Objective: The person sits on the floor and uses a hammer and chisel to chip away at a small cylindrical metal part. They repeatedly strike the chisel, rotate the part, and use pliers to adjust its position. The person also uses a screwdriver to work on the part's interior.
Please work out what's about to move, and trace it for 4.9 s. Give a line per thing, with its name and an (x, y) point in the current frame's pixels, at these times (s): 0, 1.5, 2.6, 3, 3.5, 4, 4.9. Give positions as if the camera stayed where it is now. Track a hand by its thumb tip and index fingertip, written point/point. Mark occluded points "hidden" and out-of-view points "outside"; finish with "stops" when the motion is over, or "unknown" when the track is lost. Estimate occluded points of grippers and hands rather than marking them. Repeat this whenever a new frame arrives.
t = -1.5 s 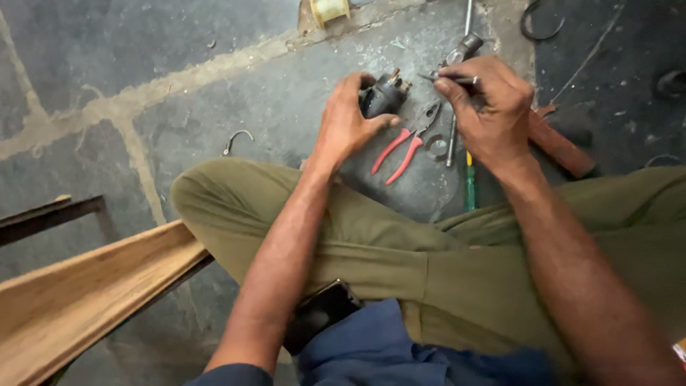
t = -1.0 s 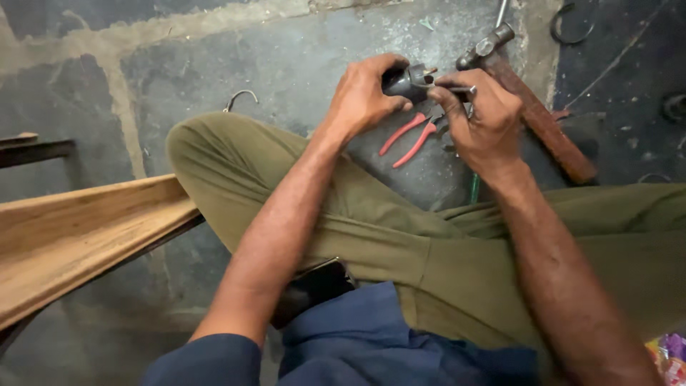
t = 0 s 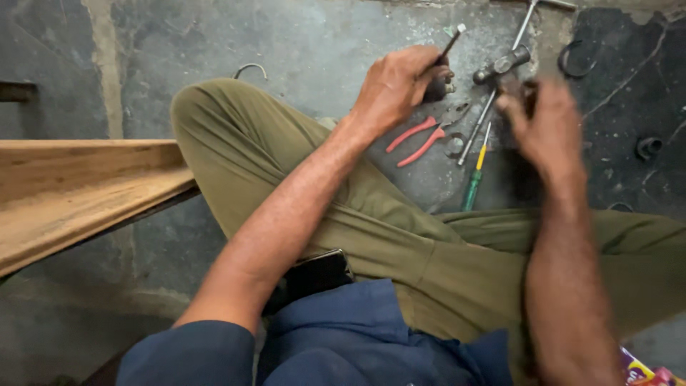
thin steel chisel: (446, 49) (450, 68) (449, 64) (446, 59) (445, 62) (452, 67) (458, 65)
ball-peen hammer with wooden handle: (520, 102) outside (669, 191) (613, 108) (527, 115) outside outside
right hand: (498, 99)/(529, 78) (676, 168)/outside (588, 134)/(657, 69) (577, 113)/(600, 101) (505, 139)/(564, 84) (653, 183)/outside (647, 180)/outside

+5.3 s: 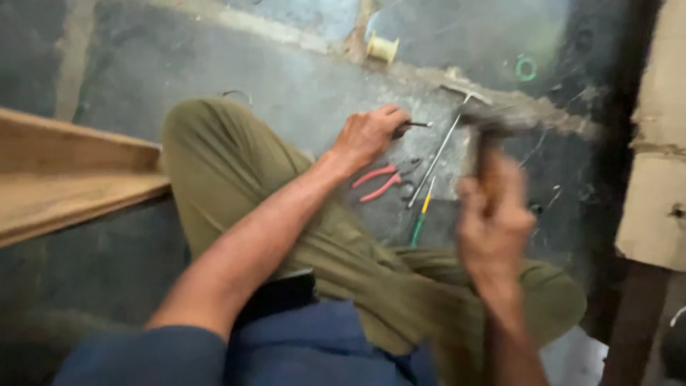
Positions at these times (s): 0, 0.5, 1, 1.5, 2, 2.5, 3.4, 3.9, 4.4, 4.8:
black cylindrical solenoid with metal terminals: (398, 131) (389, 124) (381, 118) (377, 134) (376, 140) (378, 141) (397, 155) stops
thin steel chisel: (413, 123) (410, 118) (399, 120) (400, 162) (400, 156) (414, 157) (437, 174) stops
ball-peen hammer with wooden handle: (488, 172) (448, 173) (482, 158) (473, 163) (483, 164) stops
left hand: (400, 124)/(405, 121) (396, 116)/(403, 112) (384, 138)/(376, 94) (378, 163)/(373, 112) (381, 166)/(374, 119) (382, 164)/(375, 122) (399, 173)/(396, 135) (399, 175)/(400, 137) (395, 180)/(400, 134) (394, 178)/(402, 131)
right hand: (473, 193)/(501, 168) (437, 182)/(454, 163) (470, 162)/(489, 157) (460, 163)/(478, 154) (402, 190)/(409, 185) (410, 178)/(411, 173) (433, 192)/(436, 181) stops

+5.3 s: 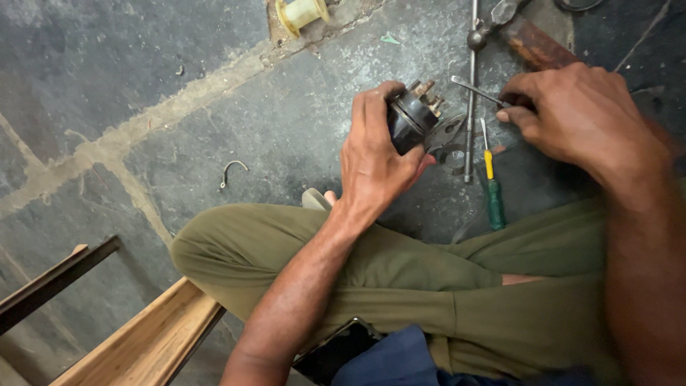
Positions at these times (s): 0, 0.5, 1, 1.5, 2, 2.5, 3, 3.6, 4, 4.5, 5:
black cylindrical solenoid with metal terminals: (411, 119) (410, 110) (406, 103) (402, 119) (404, 117) (400, 96) (402, 88) (421, 92) (417, 97) (428, 102) (420, 103)
thin steel chisel: (492, 99) (490, 98) (491, 92) (493, 91) (490, 95) (490, 84) (507, 100) stops
green and yellow screwdriver: (490, 174) (490, 174) (490, 174) (490, 174) (490, 174) (490, 174) (486, 177) (439, 223) (414, 201) (445, 154) (423, 124)
left hand: (425, 149)/(398, 87) (413, 132)/(399, 78) (405, 128)/(406, 73) (419, 141)/(408, 89) (414, 133)/(408, 89) (414, 117)/(394, 69) (428, 119)/(390, 62) (421, 115)/(420, 66) (426, 118)/(416, 72) (418, 122)/(425, 78) (427, 118)/(425, 77)
right hand: (505, 118)/(513, 92) (501, 116)/(511, 88) (497, 109)/(502, 84) (501, 101)/(508, 73) (504, 103)/(511, 80) (509, 100)/(516, 76) (479, 178)/(519, 144) (483, 190)/(478, 149) (460, 194)/(448, 152) (508, 132)/(484, 109) (480, 87)/(446, 85)

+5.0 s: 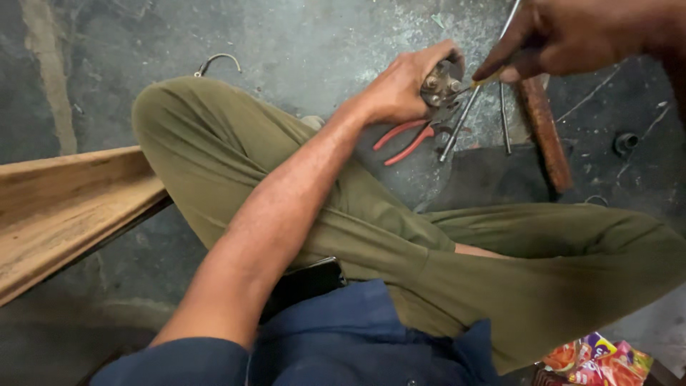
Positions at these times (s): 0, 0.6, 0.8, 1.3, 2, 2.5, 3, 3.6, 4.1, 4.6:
black cylindrical solenoid with metal terminals: (441, 86) (439, 70) (438, 71) (437, 84) (439, 87) (440, 106) (427, 122) (423, 123) (426, 117) (431, 125)
green and yellow screwdriver: (495, 75) (481, 128) (472, 119) (488, 115) (485, 121) (505, 160) (475, 158) (469, 143) (462, 152) (459, 155)
left hand: (437, 102)/(457, 66) (437, 99)/(452, 46) (437, 100)/(452, 49) (443, 106)/(453, 61) (448, 117)/(450, 68) (443, 138)/(450, 95) (433, 145)/(448, 100) (429, 138)/(439, 109) (436, 133)/(444, 104) (435, 143)/(449, 113)
right hand: (506, 83)/(476, 75) (486, 151)/(468, 107) (473, 161)/(475, 115) (474, 135)/(491, 109) (474, 129)/(489, 100) (502, 175)/(502, 142) (470, 179)/(464, 150) (466, 176)/(457, 146) (452, 196)/(450, 143) (456, 165)/(458, 154)

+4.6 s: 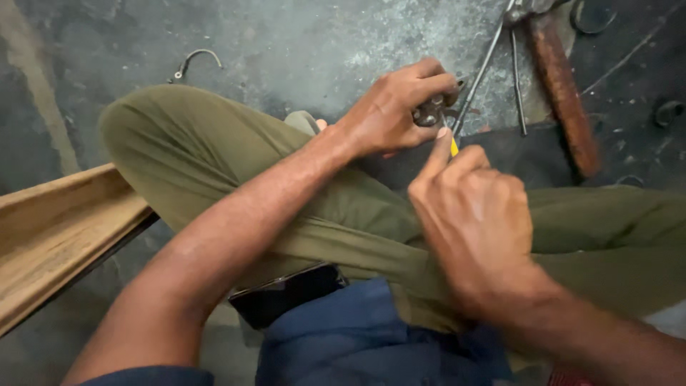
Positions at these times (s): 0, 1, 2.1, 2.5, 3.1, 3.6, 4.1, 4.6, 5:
black cylindrical solenoid with metal terminals: (431, 108) (421, 98) (426, 100) (427, 102) (429, 95) (427, 97) (438, 100) (434, 107) (430, 110)
green and yellow screwdriver: (456, 151) (485, 122) (460, 144) (455, 146) (478, 140) (462, 148) (464, 122) (467, 93) (488, 86)
left hand: (437, 128)/(451, 93) (429, 116)/(439, 87) (430, 120)/(444, 89) (436, 123)/(448, 89) (434, 114)/(446, 81) (437, 115)/(448, 84) (446, 121)/(456, 93) (440, 125)/(463, 89) (437, 126)/(456, 97)
right hand: (457, 157)/(460, 144) (487, 145)/(468, 112) (467, 185)/(458, 137) (453, 159)/(458, 139) (470, 148)/(479, 112) (466, 169)/(459, 127) (445, 157)/(454, 147) (497, 89)/(500, 82) (507, 91)/(482, 80)

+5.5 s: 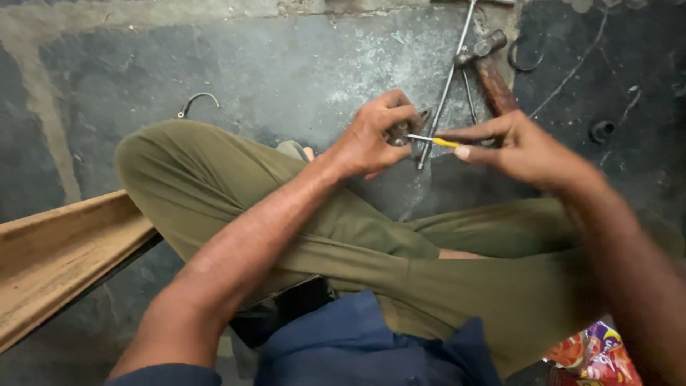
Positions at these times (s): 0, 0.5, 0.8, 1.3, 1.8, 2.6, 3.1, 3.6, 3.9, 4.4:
black cylindrical solenoid with metal terminals: (399, 133) (397, 125) (397, 125) (401, 125) (403, 129) (402, 132) (394, 122) stops
green and yellow screwdriver: (453, 145) (432, 173) (433, 166) (429, 163) (429, 159) (451, 141) (429, 153) (416, 164) (412, 160) (433, 163)
left hand: (405, 146)/(415, 125) (404, 139)/(415, 116) (406, 138)/(415, 115) (415, 136)/(414, 111) (410, 139)/(414, 111) (408, 146)/(415, 126) (405, 136)/(407, 120) (405, 134)/(408, 117) (405, 132)/(406, 114) (405, 138)/(406, 117)
right hand: (459, 157)/(442, 136) (430, 180)/(445, 148) (434, 188)/(434, 158) (432, 189)/(427, 149) (434, 194)/(425, 156) (457, 143)/(443, 135) (439, 176)/(427, 147) (420, 199)/(415, 153) (409, 185)/(413, 148) (428, 176)/(440, 141)

